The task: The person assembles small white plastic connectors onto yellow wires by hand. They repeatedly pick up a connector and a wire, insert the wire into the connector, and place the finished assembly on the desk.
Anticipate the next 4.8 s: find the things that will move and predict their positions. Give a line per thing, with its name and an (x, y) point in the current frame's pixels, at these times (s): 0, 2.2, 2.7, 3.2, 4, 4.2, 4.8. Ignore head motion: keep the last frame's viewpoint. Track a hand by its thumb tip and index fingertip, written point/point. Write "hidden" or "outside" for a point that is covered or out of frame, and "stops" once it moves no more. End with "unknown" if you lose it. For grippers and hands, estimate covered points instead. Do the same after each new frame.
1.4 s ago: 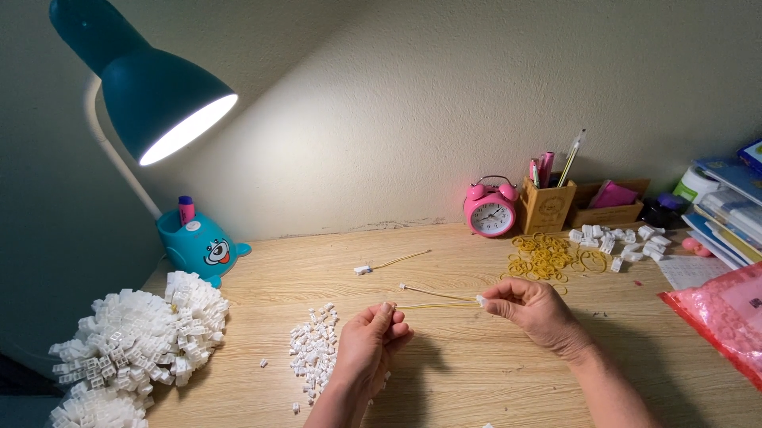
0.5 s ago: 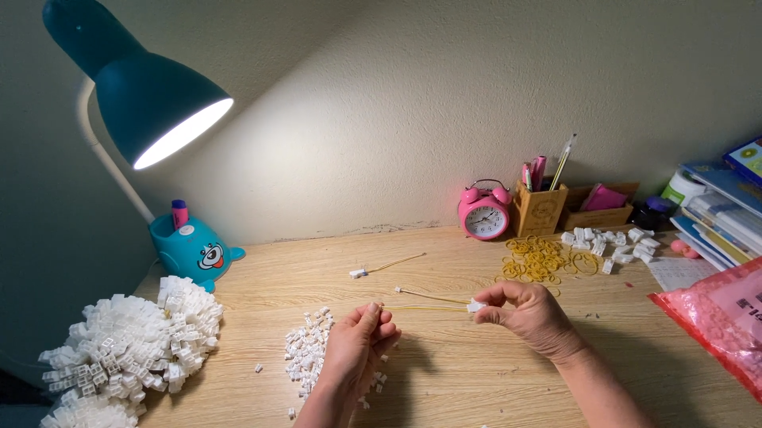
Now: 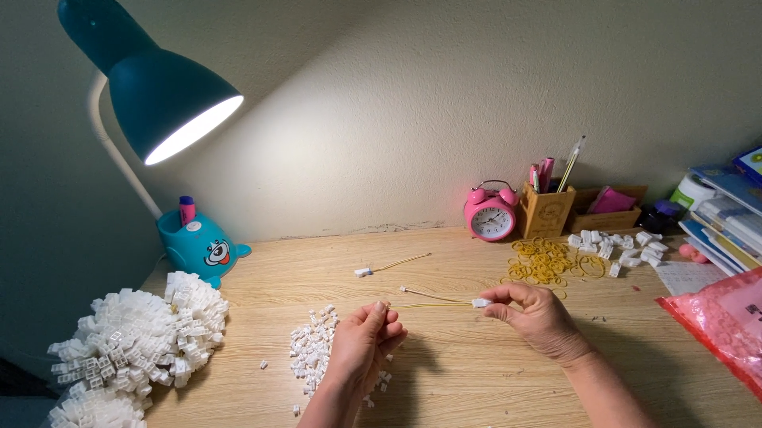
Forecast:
yellow wire pair with white connectors: (438, 304) (444, 285) stops
yellow wire pair with white plug: hidden hidden outside (424, 399) (439, 298) (437, 301) (408, 316)
right hand: (484, 312)/(482, 299) (478, 323)/(475, 305) outside (444, 405)/(448, 412) (455, 320)/(452, 309) (447, 326)/(444, 306) (425, 344)/(425, 320)

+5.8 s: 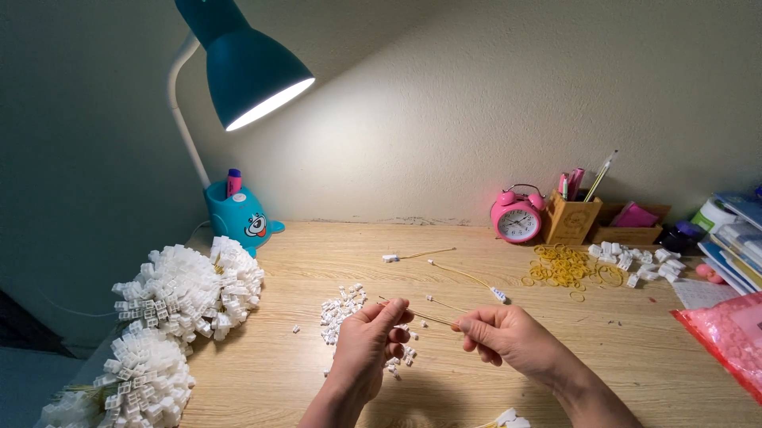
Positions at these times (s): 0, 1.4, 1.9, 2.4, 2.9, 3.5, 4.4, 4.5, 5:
yellow wire pair with white plug: (443, 322) (438, 325) (443, 324) (436, 329) (434, 338) (439, 325) (438, 331) stops
left hand: (404, 300)/(406, 309) (403, 315)/(405, 309) (424, 323)/(420, 320) (421, 321)/(425, 320) (425, 330)/(422, 337) (429, 331)/(429, 334) (415, 320)/(419, 317) (417, 320)/(418, 318) (422, 326)/(422, 320)
right hand: (461, 323)/(455, 335) (438, 327)/(449, 339) (443, 324)/(452, 333) (436, 331)/(445, 341) (436, 339)/(437, 341) (439, 324)/(442, 333) stops

